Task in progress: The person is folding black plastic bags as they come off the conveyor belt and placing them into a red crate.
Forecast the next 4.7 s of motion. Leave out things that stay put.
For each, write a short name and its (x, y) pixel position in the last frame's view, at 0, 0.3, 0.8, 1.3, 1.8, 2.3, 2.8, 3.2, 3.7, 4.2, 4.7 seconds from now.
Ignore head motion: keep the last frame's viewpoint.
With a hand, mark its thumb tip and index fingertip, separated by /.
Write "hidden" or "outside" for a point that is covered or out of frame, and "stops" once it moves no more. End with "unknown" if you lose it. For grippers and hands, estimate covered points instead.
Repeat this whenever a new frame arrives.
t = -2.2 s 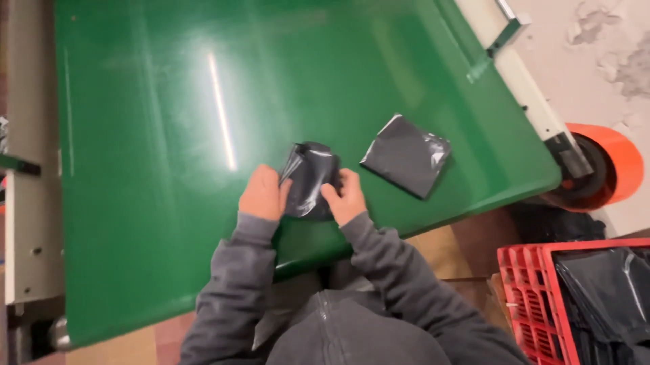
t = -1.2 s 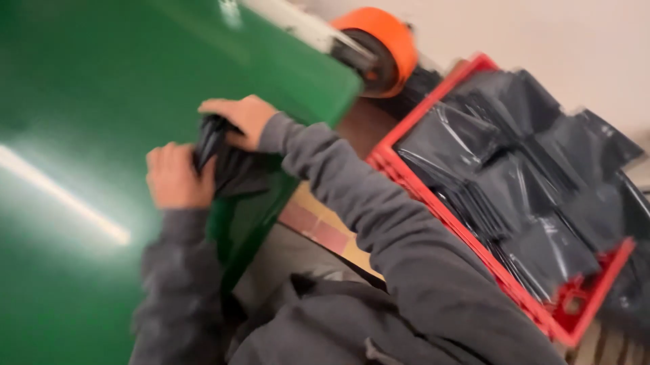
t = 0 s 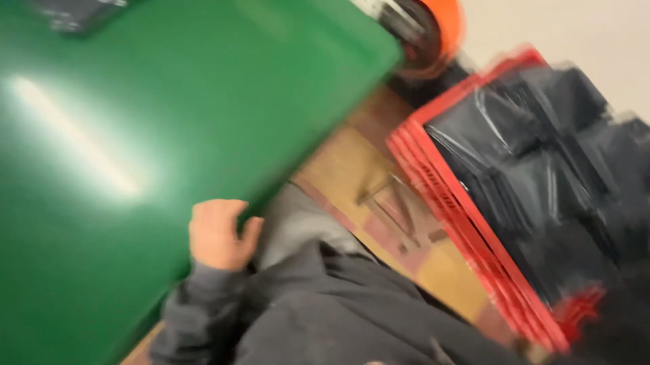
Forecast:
black plastic bag: (77, 12) (77, 12) (162, 120) (166, 113) (104, 214) (186, 159) (164, 158) (178, 186) (181, 185) (238, 155) (242, 149)
left hand: (257, 220)/(242, 202) (260, 232)/(235, 209) (263, 233)/(239, 202) (259, 221)/(231, 201) (131, 287)/(127, 281) (96, 150)/(89, 154) (127, 162)/(124, 157) (90, 217)/(128, 193) (181, 246)/(173, 239) (192, 160)/(204, 167) (202, 161)/(189, 164)
right hand: (597, 169)/(622, 176) (446, 118)/(477, 90) (318, 125)/(353, 96) (309, 83)/(317, 67) (316, 176)/(291, 158) (201, 86)/(206, 53) (170, 93)/(163, 79) (233, 166)/(217, 166) (226, 207)/(192, 192) (273, 168)/(269, 167) (197, 174)/(187, 160)

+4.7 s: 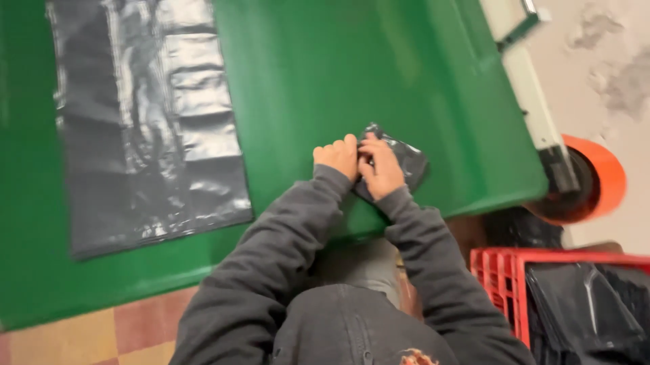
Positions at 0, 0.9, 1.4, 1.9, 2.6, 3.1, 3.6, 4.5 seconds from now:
black plastic bag: (150, 117) (147, 115) (135, 136) (214, 186) (243, 115) (236, 115) (233, 147) (274, 156)
left hand: (361, 149)/(350, 145) (246, 215)/(220, 194) (240, 228)/(218, 216) (178, 313)/(177, 300) (154, 83)/(140, 78) (151, 92)/(201, 103) (182, 187)/(150, 155) (250, 149)/(227, 145)
right hand: (364, 161)/(366, 146) (269, 164)/(248, 149) (256, 207)/(238, 170) (332, 251)/(321, 248) (273, 51)/(278, 32) (269, 74)/(271, 62) (298, 159)/(284, 148) (294, 170)/(292, 158)

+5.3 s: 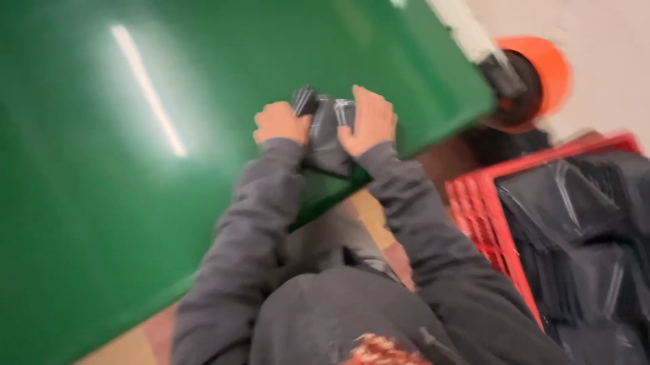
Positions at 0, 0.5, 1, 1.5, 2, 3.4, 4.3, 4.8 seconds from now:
black plastic bag: (329, 140) (442, 156) outside hidden hidden hidden hidden hidden
black plastic bag: (325, 130) (449, 161) outside hidden hidden hidden hidden hidden
black plastic bag: hidden hidden outside outside (319, 80) (295, 105) (303, 144) (309, 151)
left hand: (311, 115)/(289, 111) (400, 190)/(397, 179) (393, 210)/(397, 197) (361, 210)/(358, 182) (352, 202)/(343, 171) (230, 93)/(218, 86) (235, 157)/(238, 147) (294, 202)/(291, 200)
right hand: (344, 124)/(359, 82) (495, 171)/(502, 150) outside (630, 170)/outside (418, 121)/(444, 108) (326, 51)/(332, 23) (374, 137)/(366, 135) (316, 204)/(295, 188)

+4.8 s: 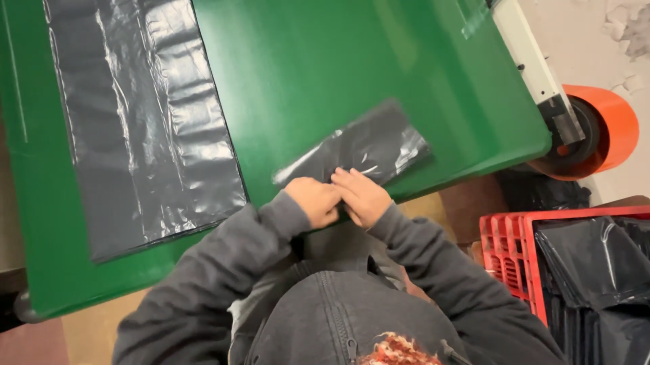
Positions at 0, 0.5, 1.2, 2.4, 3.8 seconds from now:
black plastic bag: (361, 150) (375, 138) (368, 134) (363, 143) (363, 143)
black plastic bag: (144, 117) (144, 117) (144, 117) (239, 149) (246, 146)
left hand: (330, 196)/(326, 193) (352, 127)/(342, 127) (279, 196)/(243, 159) (164, 272)/(157, 260) (95, 139)/(165, 132)
right hand: (350, 203)/(336, 183) (396, 155)/(389, 141) (332, 147)/(331, 115) (330, 191)/(323, 177) (258, 119)/(248, 115)

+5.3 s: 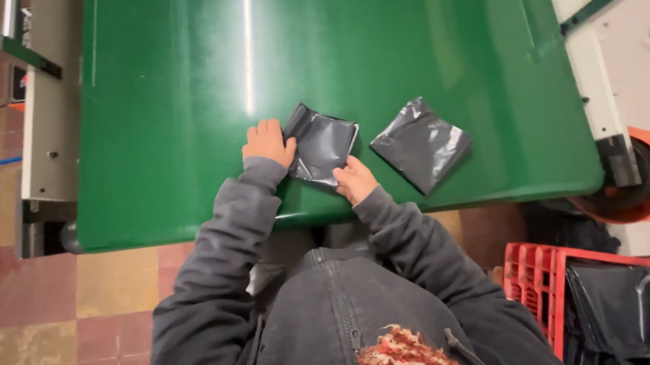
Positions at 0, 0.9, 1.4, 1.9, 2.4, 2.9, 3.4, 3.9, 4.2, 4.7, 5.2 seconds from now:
black plastic bag: (421, 145) (426, 162) (546, 235) outside hidden hidden hidden hidden hidden hidden hidden
black plastic bag: (321, 146) (430, 152) (547, 242) outside hidden hidden hidden hidden hidden hidden hidden
black plastic bag: hidden hidden hidden (637, 24) (637, 24) (473, 64) (457, 50) (436, 114) (417, 106) (409, 93) (411, 118)
left hand: (298, 141)/(279, 134) (418, 140)/(404, 128) (514, 235)/(530, 220) (492, 233)/(509, 221) (446, 228)/(460, 209) (429, 215)/(436, 171) (440, 186)/(428, 164) (354, 195)/(358, 186) (353, 49)/(347, 55) (363, 61)/(349, 35) (320, 74)/(366, 88)
right hand: (339, 171)/(332, 159) (443, 146)/(484, 106) (597, 272)/(611, 261) outside outside (515, 149)/(560, 138) (535, 107)/(550, 92) (518, 224)/(510, 190) (488, 80)/(492, 71) (456, 51)/(477, 22) (479, 115)/(481, 107)

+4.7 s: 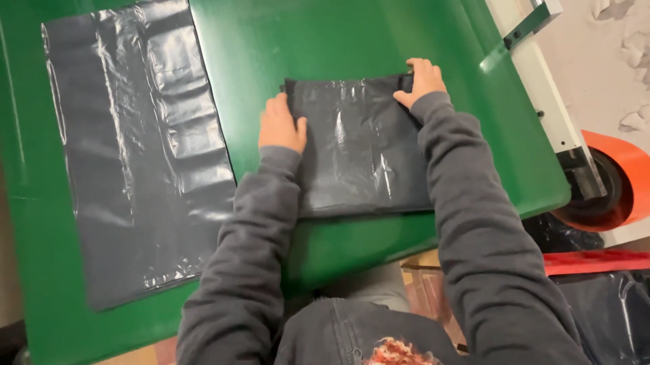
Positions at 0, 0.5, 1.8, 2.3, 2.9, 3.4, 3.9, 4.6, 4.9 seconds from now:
black plastic bag: (357, 145) (360, 180) (405, 185) (386, 187) stops
black plastic bag: (140, 152) (140, 152) (140, 152) (140, 152) (158, 152) (248, 202) (256, 164) (247, 186) (249, 193)
left hand: (306, 121)/(288, 100) (266, 142)/(316, 141) (381, 165)/(366, 162) (273, 263)/(234, 230) (214, 265)/(203, 258) (162, 359)/(155, 343) (141, 151)/(130, 150) (88, 205)/(150, 188) (168, 275)/(134, 252)
right hand: (398, 90)/(411, 61) (425, 165)/(425, 161) (424, 200)/(412, 182) (345, 244)/(339, 217) (230, 253)/(203, 236) (331, 253)/(325, 243) (252, 110)/(257, 87) (260, 199)/(252, 198) (286, 223)/(277, 218)

